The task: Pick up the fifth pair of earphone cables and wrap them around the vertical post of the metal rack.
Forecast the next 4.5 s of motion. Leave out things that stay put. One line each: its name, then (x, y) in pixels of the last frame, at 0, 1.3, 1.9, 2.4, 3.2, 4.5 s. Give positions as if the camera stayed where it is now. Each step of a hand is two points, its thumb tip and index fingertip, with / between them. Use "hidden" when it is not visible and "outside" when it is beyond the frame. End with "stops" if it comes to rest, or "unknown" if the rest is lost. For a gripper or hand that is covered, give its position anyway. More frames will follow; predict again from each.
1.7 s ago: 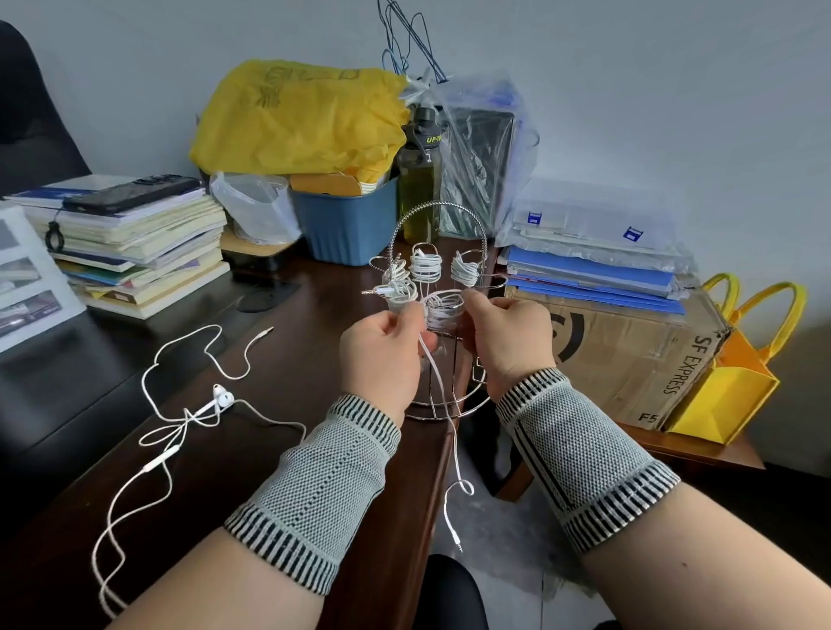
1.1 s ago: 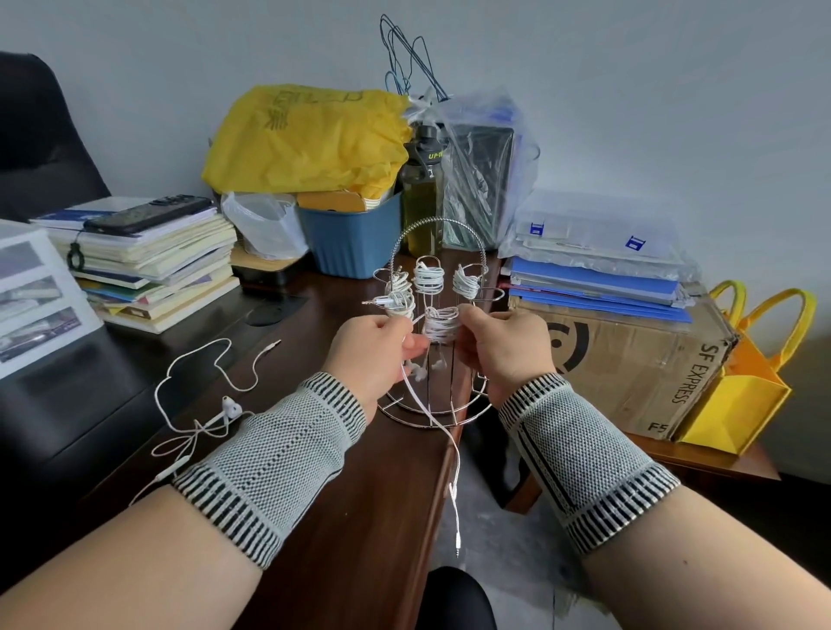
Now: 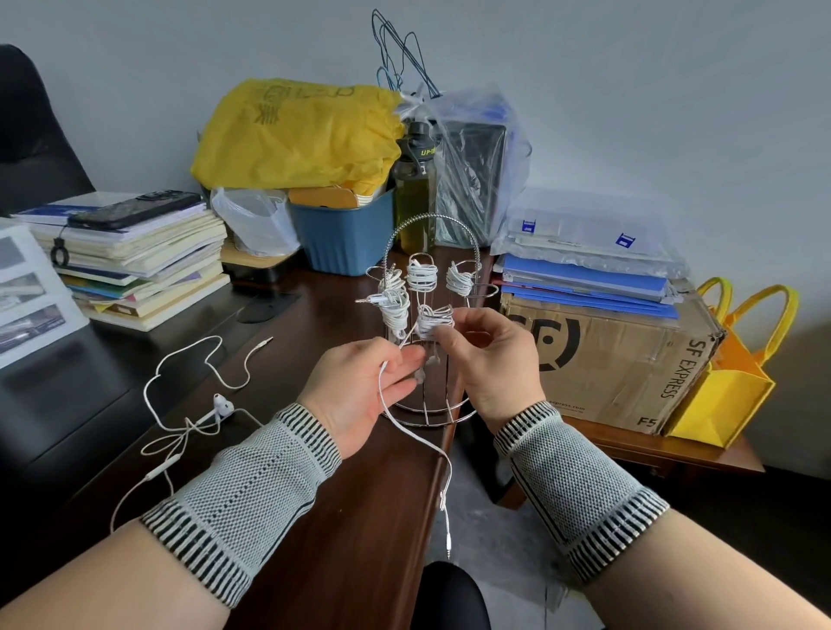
left hand: (398, 358)/(404, 360) (395, 382)/(392, 385) (415, 288)/(423, 317) (402, 316)/(414, 360) (392, 352)/(422, 357) (425, 304)/(439, 323)
right hand: (433, 325)/(447, 317) (434, 353)/(431, 349) (458, 312)/(457, 334) (453, 309)/(452, 330) (443, 332)/(449, 324) (449, 320)/(448, 331)

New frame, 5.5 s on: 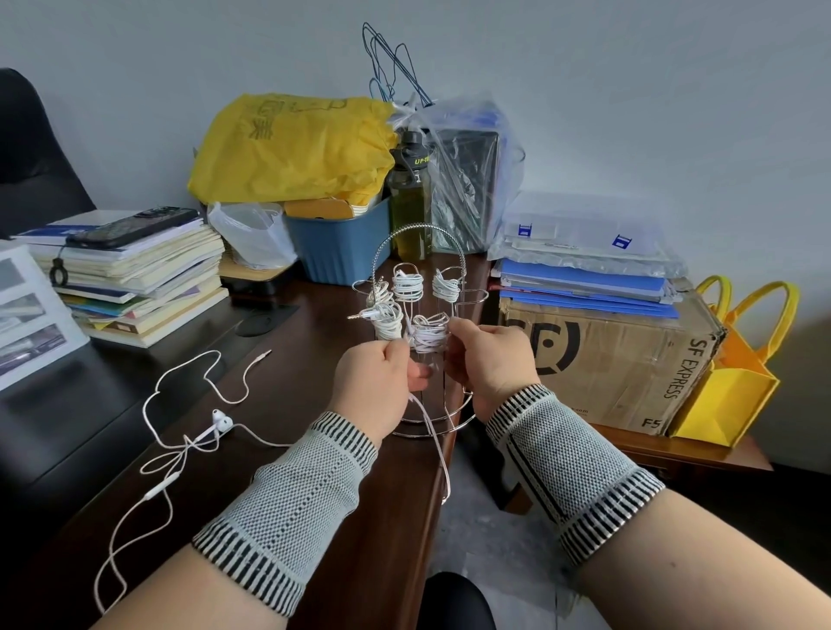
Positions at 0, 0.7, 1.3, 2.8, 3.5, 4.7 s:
white wired earphones: (427, 335) (423, 333) (408, 327) (413, 323) stops
left hand: (396, 340)/(415, 377) (421, 344)/(442, 353) (401, 333)/(422, 340) (386, 285)/(387, 324) (376, 356)/(393, 384) (400, 325)/(395, 315)
right hand: (444, 323)/(447, 349) (418, 398)/(419, 400) (483, 377)/(491, 388) (425, 316)/(424, 332) (429, 297)/(433, 328) (432, 325)/(434, 342)

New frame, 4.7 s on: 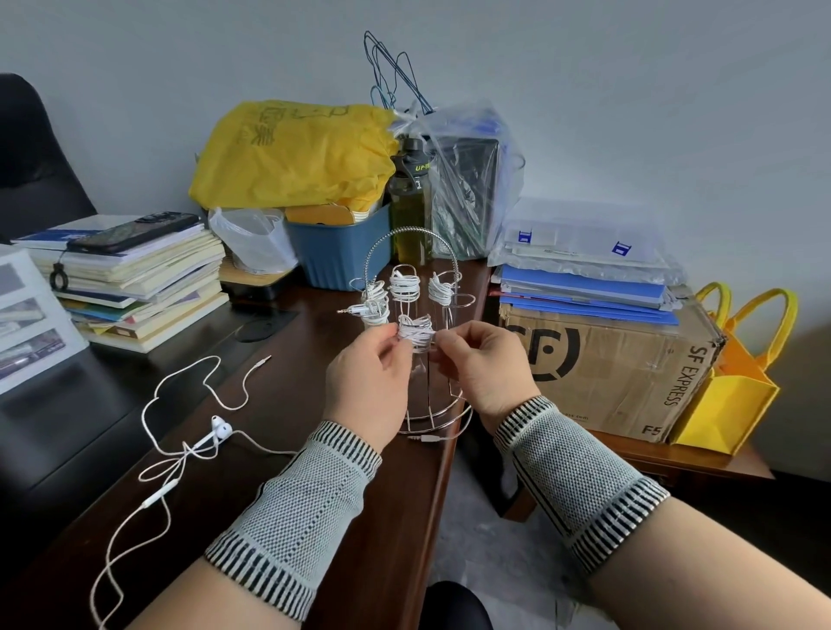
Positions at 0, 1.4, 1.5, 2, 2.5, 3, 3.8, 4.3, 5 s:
white wired earphones: (415, 334) hidden hidden (414, 332) (420, 335) (424, 334) (432, 332) (442, 337) (451, 340)
left hand: (401, 332)/(395, 322) (406, 338)/(413, 348) (392, 344)/(403, 354) (424, 336)/(423, 344) (415, 324)/(411, 324) (399, 351)/(403, 364) (417, 329)/(418, 326) (413, 301)/(427, 301) (432, 321)/(451, 317)
right hand: (432, 332)/(434, 350) (389, 311)/(394, 315) (390, 326)/(389, 330) (453, 339)/(448, 344) (473, 292)/(479, 312) (386, 314)/(392, 319) (441, 332)/(448, 333) (452, 337)/(457, 330) (429, 353)/(431, 353)

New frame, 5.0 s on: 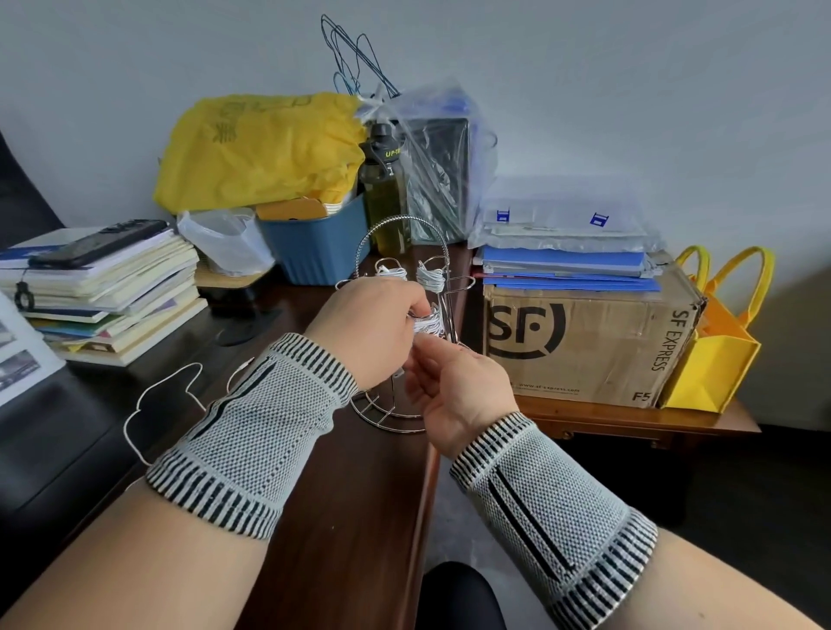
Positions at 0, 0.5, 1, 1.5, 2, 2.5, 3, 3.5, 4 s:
left hand: (409, 307)/(428, 301) (418, 314)/(418, 318) (415, 304)/(428, 301) (420, 306)/(424, 309) (422, 309)/(424, 307) (423, 313)/(429, 311) (419, 315)/(425, 313) (411, 311)/(424, 304) (399, 315)/(406, 355)
right hand: (409, 339)/(410, 339) (421, 333)/(423, 340) (422, 330)/(422, 329) (425, 326)/(427, 331) (419, 336)/(425, 328) (420, 335)/(425, 331) (420, 331)/(427, 330) (424, 323)/(437, 323) (436, 285)/(433, 334)

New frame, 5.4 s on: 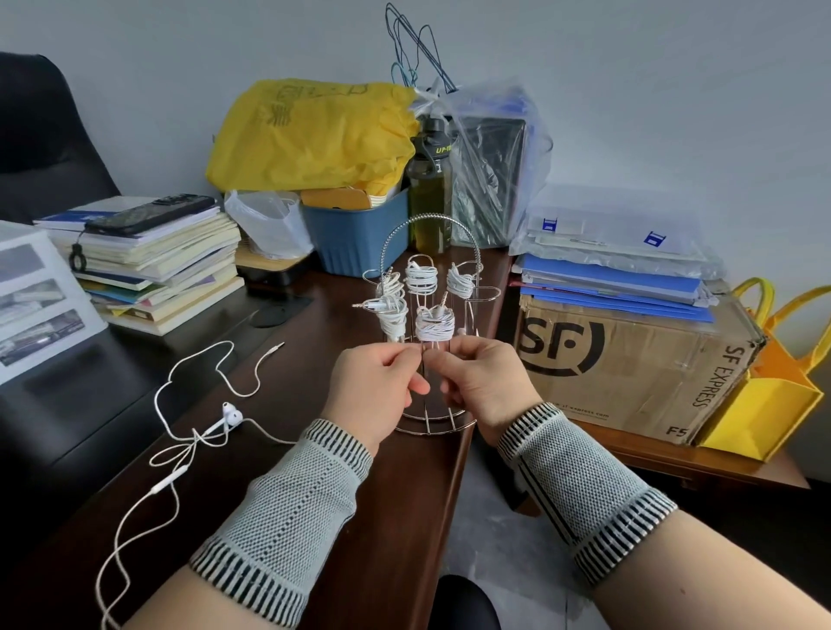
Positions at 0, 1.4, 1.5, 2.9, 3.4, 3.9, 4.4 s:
white wired earphones: (435, 325) (438, 327) (439, 326) (378, 296) stops
metal wire rack: (431, 333) (431, 333) (431, 333) (421, 326) (420, 324) stops
left hand: (414, 347)/(431, 356) (423, 305)/(424, 341) (425, 306)/(425, 337) (392, 377)/(380, 364) (395, 390)/(382, 384) (398, 390)/(380, 362) (396, 389)/(378, 363)
right hand: (424, 352)/(435, 368) (439, 299)/(444, 333) (441, 298)/(444, 330) (421, 407)/(452, 356) (446, 395)/(465, 333) (413, 391)/(450, 339) (417, 392)/(445, 353)

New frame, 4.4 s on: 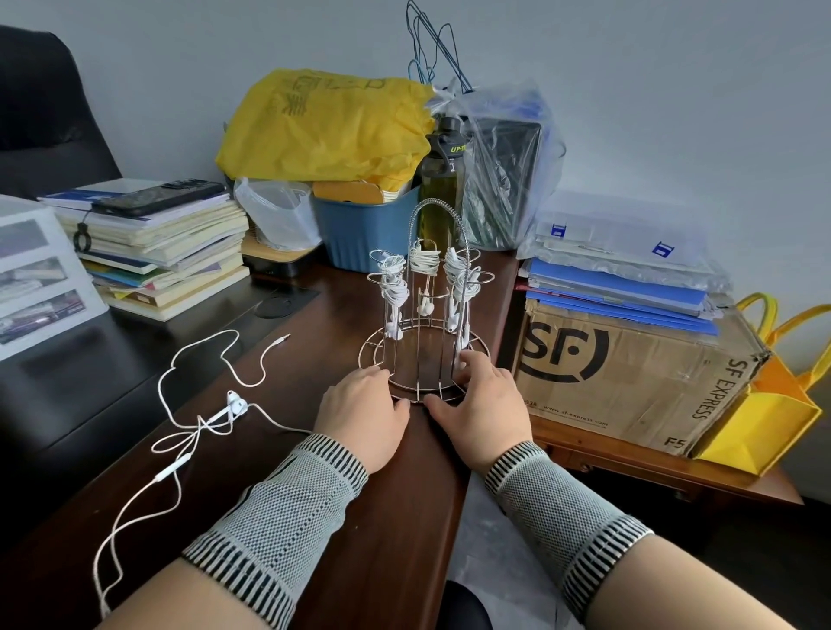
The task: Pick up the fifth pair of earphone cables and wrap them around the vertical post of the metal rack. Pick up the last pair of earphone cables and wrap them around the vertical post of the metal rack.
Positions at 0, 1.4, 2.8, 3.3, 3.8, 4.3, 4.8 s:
white wired earphones: (196, 430) (210, 454) (267, 429) (287, 459) (307, 449) (312, 429) (326, 408)
left hand: (406, 386)/(387, 359) (244, 403)/(236, 410) (250, 385)/(250, 368) (344, 380)/(342, 369) (391, 348)/(398, 362) (415, 333)/(397, 358) (447, 306)/(427, 331)
right hand: (427, 389)/(455, 352) (285, 420)/(283, 417) (309, 407)/(305, 409) (349, 386)/(352, 353) (423, 358)/(420, 337) (466, 371)/(470, 363) (448, 321)/(442, 333)

